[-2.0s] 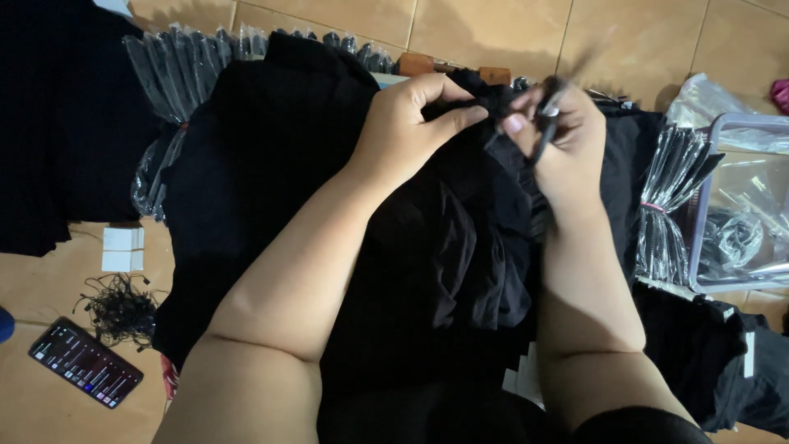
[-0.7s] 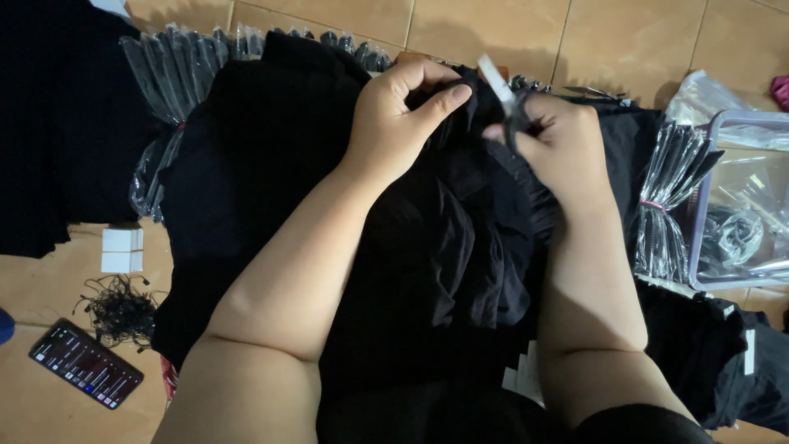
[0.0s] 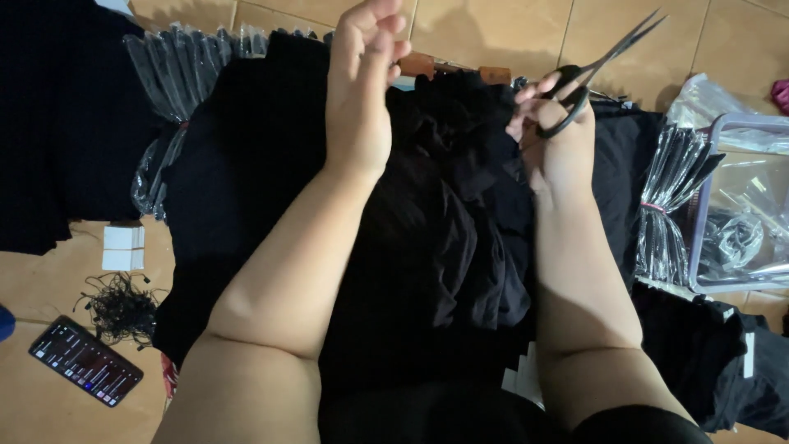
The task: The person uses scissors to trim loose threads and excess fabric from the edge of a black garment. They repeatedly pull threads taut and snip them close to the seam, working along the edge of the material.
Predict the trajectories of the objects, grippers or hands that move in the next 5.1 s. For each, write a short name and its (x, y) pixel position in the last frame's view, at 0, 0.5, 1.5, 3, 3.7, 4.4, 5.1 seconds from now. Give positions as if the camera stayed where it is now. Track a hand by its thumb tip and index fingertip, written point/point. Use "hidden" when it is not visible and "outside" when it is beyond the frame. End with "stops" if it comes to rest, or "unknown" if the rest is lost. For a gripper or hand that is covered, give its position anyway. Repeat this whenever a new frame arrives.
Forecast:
black-handled scissors: (589, 72) (589, 70) (597, 124) (656, 70) (587, 100) (624, 98) (545, 160)
crumpled black garment: (466, 197) (468, 198) (485, 205) (492, 199) (486, 201) stops
left hand: (384, 38)/(394, 11) (423, 148)/(409, 135) (456, 158)/(468, 129) (488, 114)/(493, 108) (478, 106)/(470, 117) (448, 120)/(420, 129) (453, 145)/(437, 143)
right hand: (532, 108)/(543, 91) (532, 84)/(541, 85) (543, 92)/(540, 105) (563, 90)/(594, 99) (502, 127)/(532, 121) (534, 120)/(540, 125) (480, 150)/(498, 157)

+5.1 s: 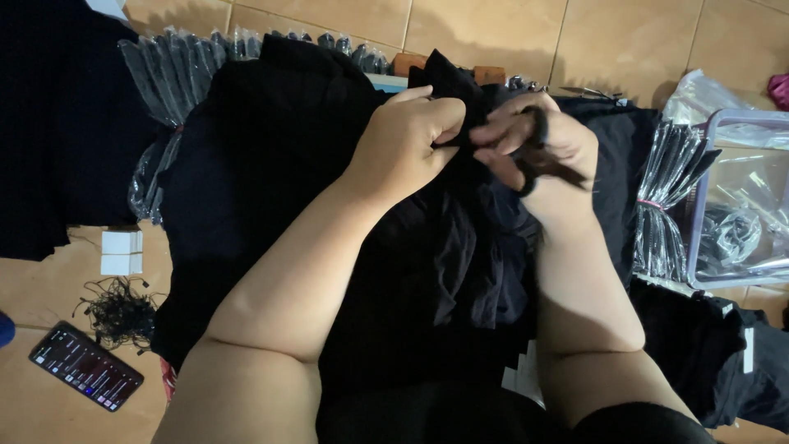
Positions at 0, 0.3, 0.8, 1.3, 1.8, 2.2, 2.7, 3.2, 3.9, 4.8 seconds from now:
black-handled scissors: (542, 158) (662, 85) (524, 96) (598, 80) (579, 103) (585, 105) (600, 95) (549, 96) (553, 89) (566, 82)
crumpled black garment: (478, 200) (485, 198) (470, 199) (468, 206) (467, 208) (466, 205) (469, 202) (469, 204) (466, 210) (468, 204)
left hand: (450, 144)/(434, 143) (453, 139)/(426, 143) (417, 61)/(400, 24) (466, 149)/(456, 100) (468, 160)/(452, 104) (431, 116)/(418, 137) (455, 108)/(458, 111) (468, 116)/(454, 106) (489, 150)/(456, 127) (456, 85)/(437, 119)
right hand: (477, 149)/(495, 156) (566, 85)/(602, 98) (466, 124)/(493, 115) (518, 109)/(534, 95) (498, 112)/(525, 113) (500, 130)/(522, 122) (526, 101)/(561, 110) (478, 127)/(500, 123) (484, 136)/(501, 129) (506, 107)/(518, 106)

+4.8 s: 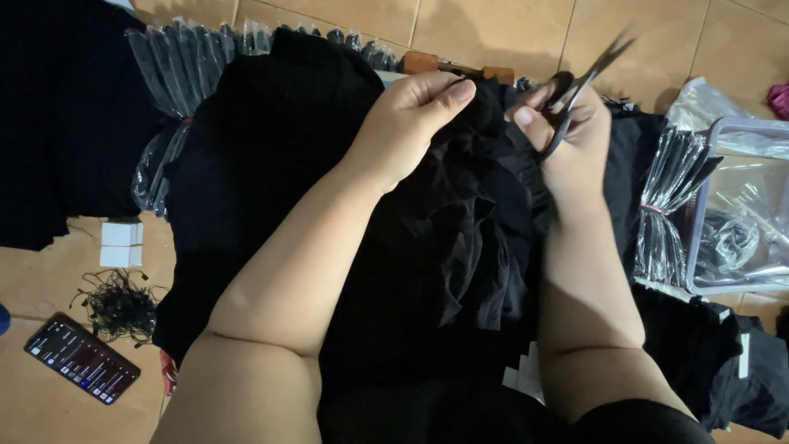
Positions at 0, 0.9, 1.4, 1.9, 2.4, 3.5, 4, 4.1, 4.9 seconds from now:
black-handled scissors: (577, 86) (504, 118) (502, 123) (500, 121) (499, 118) (552, 83) (574, 76) (603, 78) (677, 81)
left hand: (469, 86)/(449, 119) (460, 74)/(433, 112) (458, 75)/(441, 110) (465, 81)/(440, 118) (463, 77)/(431, 118) (475, 125)/(456, 126) (452, 88)/(438, 48) (455, 93)/(446, 56) (450, 102)/(446, 67)
right hand: (516, 109)/(528, 109) (479, 153)/(537, 155) (484, 160)/(534, 157) (479, 156)/(532, 155) (478, 152)/(530, 147) (497, 115)/(510, 97) (512, 102)/(532, 90) (541, 86)/(565, 82) (609, 73)/(631, 88)

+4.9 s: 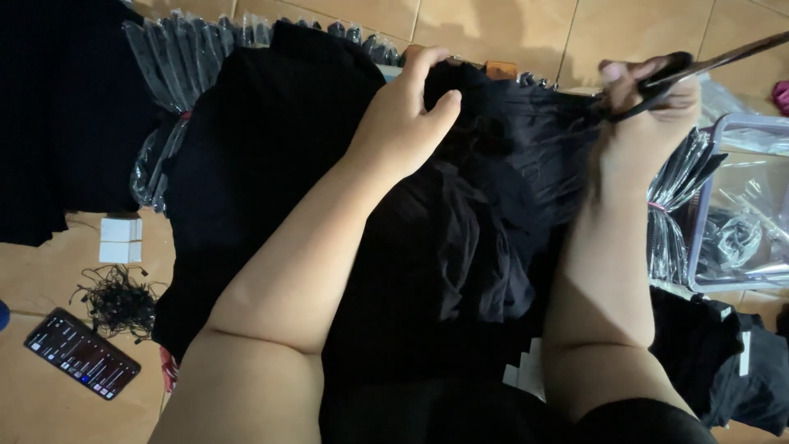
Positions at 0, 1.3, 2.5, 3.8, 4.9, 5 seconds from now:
black-handled scissors: (684, 74) (540, 138) (552, 122) (674, 61) (580, 104) (583, 106)
left hand: (453, 95)/(449, 59) (451, 91)/(477, 78) (465, 110)/(455, 109) (467, 156)/(479, 149) (492, 127)/(491, 113) (492, 117)/(490, 111)
right hand: (615, 66)/(637, 82) (525, 185)/(527, 147) (518, 151)/(539, 147) (601, 67)/(630, 65) (511, 107)/(544, 108) (510, 108)/(544, 111)

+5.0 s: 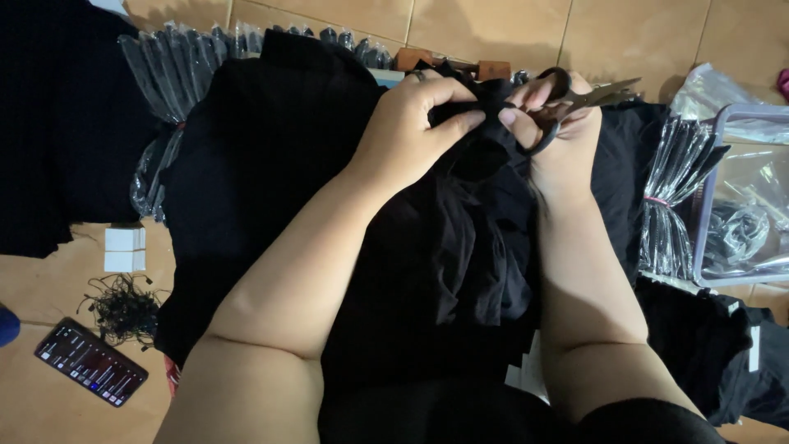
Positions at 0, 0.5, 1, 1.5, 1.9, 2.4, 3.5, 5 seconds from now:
black-handled scissors: (572, 104) (533, 102) (502, 116) (498, 114) (503, 116) (498, 115) (596, 126) (578, 103)
left hand: (481, 118)/(480, 112) (460, 95)/(462, 94) (448, 82)/(447, 84) (455, 91)/(454, 92) (456, 92)/(458, 87) (452, 88)/(453, 82) (461, 146)/(444, 105) (447, 152)/(470, 128)
right hand: (500, 108)/(534, 109) (495, 130)/(520, 135) (488, 156)/(522, 148) (496, 150)/(526, 148) (492, 154)/(528, 149) (498, 150)/(520, 149) (530, 125)/(551, 120) (499, 122)/(529, 122)

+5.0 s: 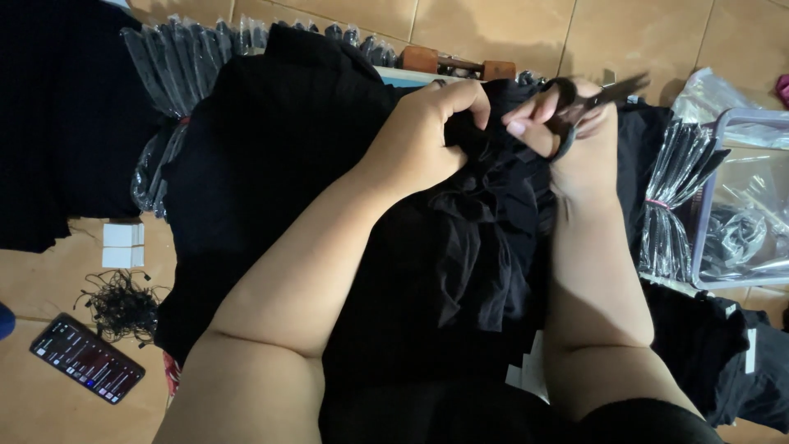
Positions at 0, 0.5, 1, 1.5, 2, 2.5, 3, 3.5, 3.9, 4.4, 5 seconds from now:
black-handled scissors: (587, 105) (632, 70) (584, 90) (578, 83) (589, 81) (590, 88) (587, 81) (509, 124) (509, 124) (677, 49) (580, 97)
left hand: (454, 151)/(479, 128) (451, 147)/(472, 136) (457, 144)/(464, 132) (449, 150)/(463, 145) (461, 158)/(459, 145) (496, 129)/(498, 72) (480, 117)/(485, 105) (468, 95)/(477, 80) (468, 97)/(477, 95) (453, 92)/(469, 91) (442, 96)/(472, 109)
right hand: (507, 122)/(537, 123) (560, 74)/(583, 85) (510, 129)/(527, 110) (507, 111)/(538, 110) (517, 102)/(548, 104) (513, 109)/(545, 112) (522, 96)/(544, 103) (491, 161)/(524, 162) (487, 154)/(527, 167) (678, 53)/(614, 55) (527, 128)/(544, 122)

